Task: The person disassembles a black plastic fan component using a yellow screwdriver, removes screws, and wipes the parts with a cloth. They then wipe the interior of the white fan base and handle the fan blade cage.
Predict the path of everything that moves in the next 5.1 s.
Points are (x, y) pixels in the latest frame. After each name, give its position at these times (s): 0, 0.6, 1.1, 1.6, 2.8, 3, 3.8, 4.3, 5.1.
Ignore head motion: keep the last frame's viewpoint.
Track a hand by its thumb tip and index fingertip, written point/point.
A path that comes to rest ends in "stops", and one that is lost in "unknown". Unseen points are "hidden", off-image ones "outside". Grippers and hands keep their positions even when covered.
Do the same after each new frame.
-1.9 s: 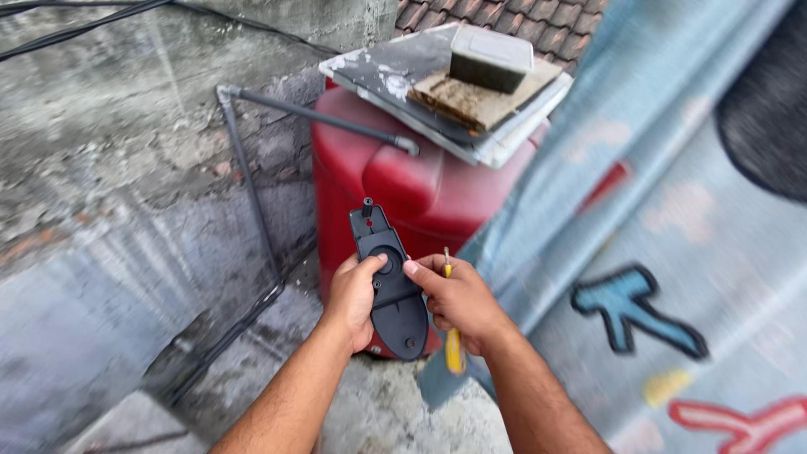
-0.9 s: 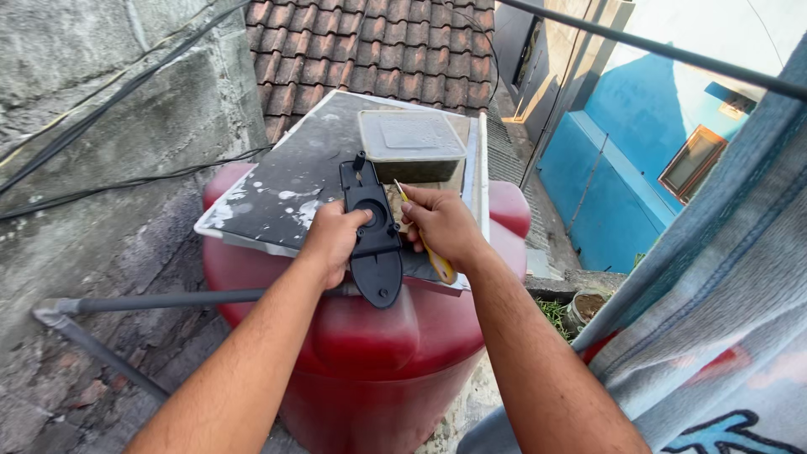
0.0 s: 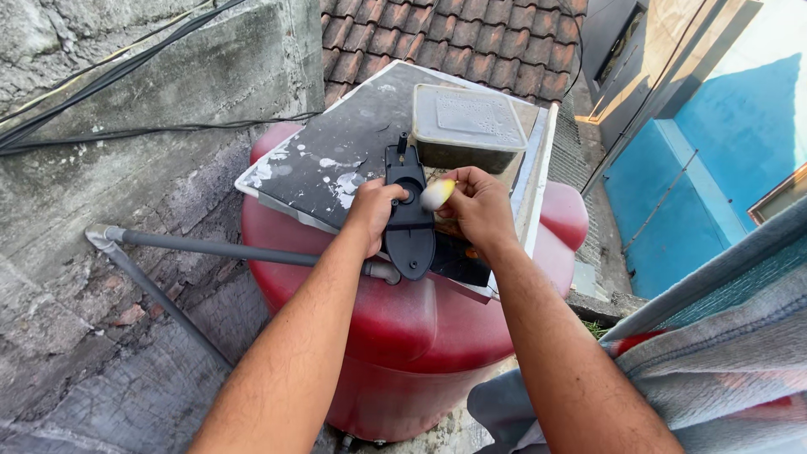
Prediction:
black plastic fan cover plate: (409, 209) (409, 210) (409, 209) (411, 208) (416, 208) (420, 214) (240, 408) outside hidden
yellow screwdriver: (439, 193) (501, 200) (495, 213) (492, 214) (506, 192) (507, 203) (318, 351) outside hidden
left hand: (405, 192)/(409, 189) (405, 192)/(407, 192) (406, 193)/(411, 191) (407, 192)/(411, 194) (410, 191)/(412, 193) (413, 195)/(413, 192) (231, 400)/(232, 381) outside unknown
right hand: (445, 188)/(442, 184) (448, 206)/(449, 202) (442, 212)/(449, 213) (443, 211)/(449, 210) (452, 201)/(457, 207) (456, 196)/(461, 199) (252, 363)/(243, 356) outside unknown

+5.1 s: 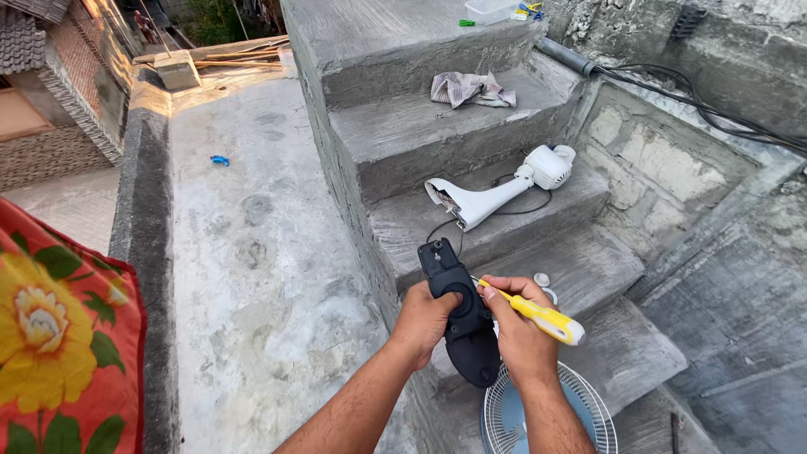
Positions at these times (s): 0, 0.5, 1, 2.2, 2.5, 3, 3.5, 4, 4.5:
black plastic fan cover plate: (460, 311) (420, 243) (386, 198) (436, 57) (444, 59) (454, 44) (454, 53) (453, 72) (454, 77)
yellow screwdriver: (532, 311) (487, 234) (457, 190) (436, 109) (459, 112) (446, 108) (446, 96) stops
left hand: (460, 296)/(466, 291) (422, 230)/(427, 229) (389, 183)/(394, 186) (439, 49)/(443, 52) (448, 51)/(450, 53) (453, 42)/(456, 41) (454, 48)/(458, 50) (451, 68)/(454, 70) (446, 77)/(454, 79)
right hand: (492, 290)/(489, 283) (460, 221)/(468, 217) (450, 177)/(458, 183) (443, 107)/(444, 115) (456, 110)/(465, 116) (442, 111)/(448, 111) (440, 89)/(443, 109) (444, 92)/(449, 102) (443, 92)/(454, 92)

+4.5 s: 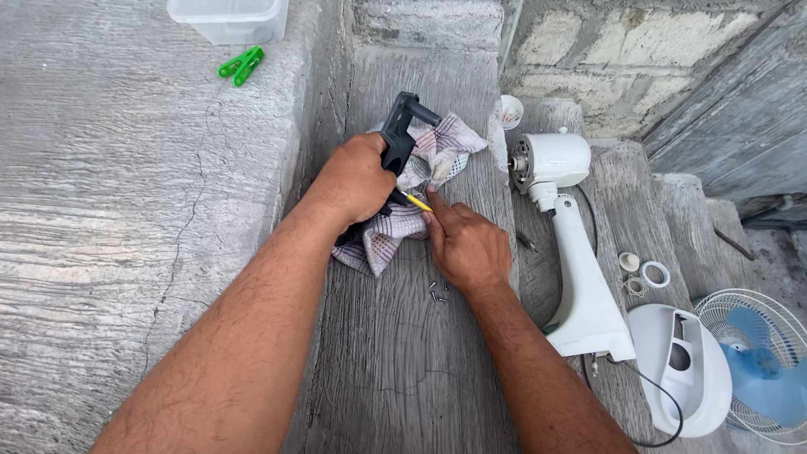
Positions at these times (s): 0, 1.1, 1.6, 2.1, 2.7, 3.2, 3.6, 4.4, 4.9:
black plastic fan cover plate: (391, 161) (392, 190) (392, 176) (388, 180) (383, 213) (386, 232) (385, 231) (380, 240) (364, 197)
yellow screwdriver: (420, 204) (429, 187) (430, 198) (427, 196) (416, 204) (424, 202) (420, 205) (421, 202) (443, 200)
checked cloth: (414, 187) (414, 188) (414, 193) (411, 192) (406, 190) (407, 193) (405, 193) (405, 194) (401, 208)
left hand: (383, 176)/(386, 160) (385, 187)/(381, 176) (384, 180)/(380, 172) (379, 187)/(373, 177) (373, 208)/(377, 196) (380, 216)/(389, 210) (371, 220)/(380, 211) (379, 214)/(377, 212) (385, 141)/(358, 155)
right hand: (425, 215)/(431, 192) (432, 200)/(435, 181) (428, 208)/(434, 191) (425, 206)/(431, 189) (418, 214)/(424, 198) (421, 212)/(427, 195) (419, 213)/(424, 199) (425, 211)/(430, 201) (457, 208)/(460, 206)

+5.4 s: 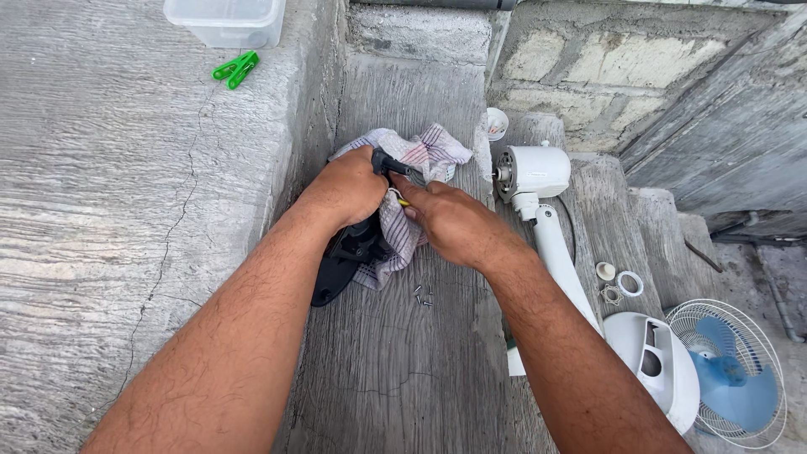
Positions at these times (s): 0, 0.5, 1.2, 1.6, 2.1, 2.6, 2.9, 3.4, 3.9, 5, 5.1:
black plastic fan cover plate: (359, 233) (357, 227) (378, 235) (370, 240) (372, 246) (364, 256) (362, 257) (363, 258) (361, 258) (370, 246) (369, 249)
yellow screwdriver: (403, 202) (435, 194) (440, 189) (438, 183) (426, 191) (527, 201) (422, 199) (415, 206) (427, 204) (406, 192) (406, 192)
checked cloth: (401, 202) (399, 203) (392, 193) (394, 198) (385, 181) (374, 174) (373, 172) (372, 174) (372, 177) (381, 176) (382, 173)
left hand: (378, 179)/(369, 156) (375, 169)/(366, 154) (403, 194)/(398, 190) (399, 189)/(392, 175) (394, 205)/(387, 197) (388, 217)/(385, 211) (390, 219)/(381, 216) (390, 232)/(379, 224) (386, 238)/(382, 210) (391, 209)/(375, 188) (393, 211)/(375, 190)
right hand: (413, 215)/(400, 183) (434, 205)/(436, 198) (446, 196)/(447, 186) (445, 191)/(445, 175) (435, 198)/(432, 193) (440, 205)/(426, 203) (439, 206)/(432, 202) (437, 216)/(432, 208) (435, 210)/(435, 207) (408, 197)/(412, 195) (408, 194)/(412, 193)

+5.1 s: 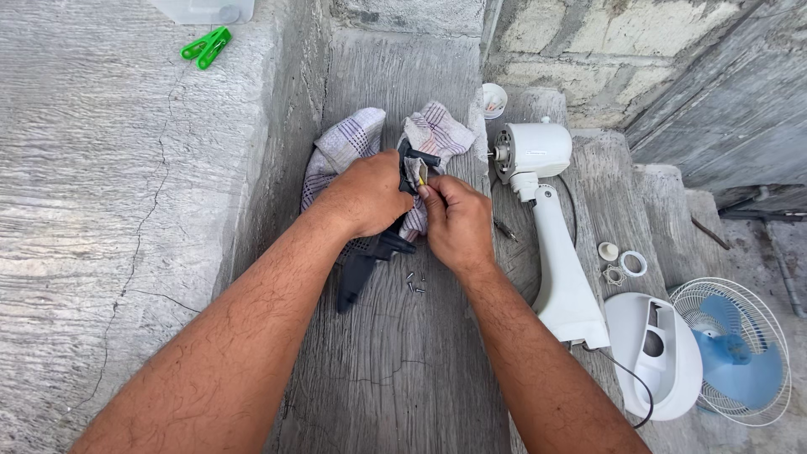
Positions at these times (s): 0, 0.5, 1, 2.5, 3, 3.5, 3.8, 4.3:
black plastic fan cover plate: (378, 240) (378, 240) (378, 239) (388, 223) (420, 217) stops
yellow screwdriver: (421, 183) (423, 184) (424, 186) (432, 212) (435, 236) hidden hidden hidden
checked cloth: (397, 161) (397, 165) (398, 163) (412, 193) (393, 174) stops
left hand: (406, 202)/(388, 178) (406, 196)/(391, 175) (407, 199)/(391, 179) (401, 211)/(408, 189) (391, 226)/(416, 190) (391, 227)/(413, 204) (391, 227)/(414, 198) (388, 225)/(411, 195)
right hand: (424, 185)/(427, 183) (425, 190)/(427, 191) (425, 190)/(427, 188) (441, 218)/(443, 220) (448, 246)/(444, 244) (441, 243)/(434, 234) (445, 251)/(431, 238) (445, 253)/(427, 236)

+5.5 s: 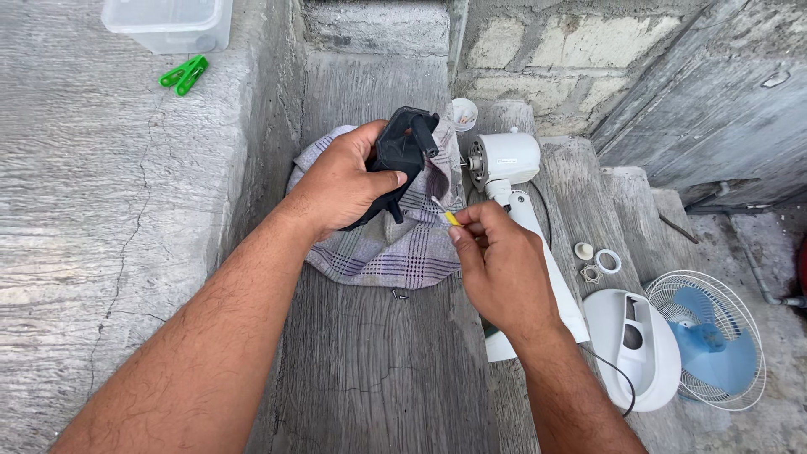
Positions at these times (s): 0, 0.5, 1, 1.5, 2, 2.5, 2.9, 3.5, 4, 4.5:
black plastic fan cover plate: (395, 164) (373, 149) (371, 120) (403, 173) (371, 94) (364, 96) (367, 102) (367, 102) (390, 125) (405, 135)
yellow screwdriver: (450, 217) (465, 209) (459, 188) (492, 138) (474, 176) (453, 165) (435, 155) (432, 172) hidden hidden
checked cloth: (385, 233) (385, 233) (385, 233) (385, 233) (385, 233) (366, 229) (360, 237) (371, 229) (369, 238) (375, 238)
left hand: (405, 177)/(413, 144) (386, 136)/(377, 103) (337, 86)/(337, 66) (386, 199)/(375, 191) (357, 132)/(349, 133) (354, 133)/(346, 133) (357, 138)/(347, 138) (358, 127)/(348, 126) (376, 155)/(370, 155) (386, 163)/(387, 169)
right hand: (457, 233)/(463, 225) (445, 220)/(453, 222) (422, 173)/(435, 163) (466, 155)/(480, 135) (463, 195)/(473, 174) (413, 184)/(441, 181) (396, 188)/(467, 143) (438, 201)/(458, 168) (385, 232)/(388, 232) (405, 224)/(409, 214)

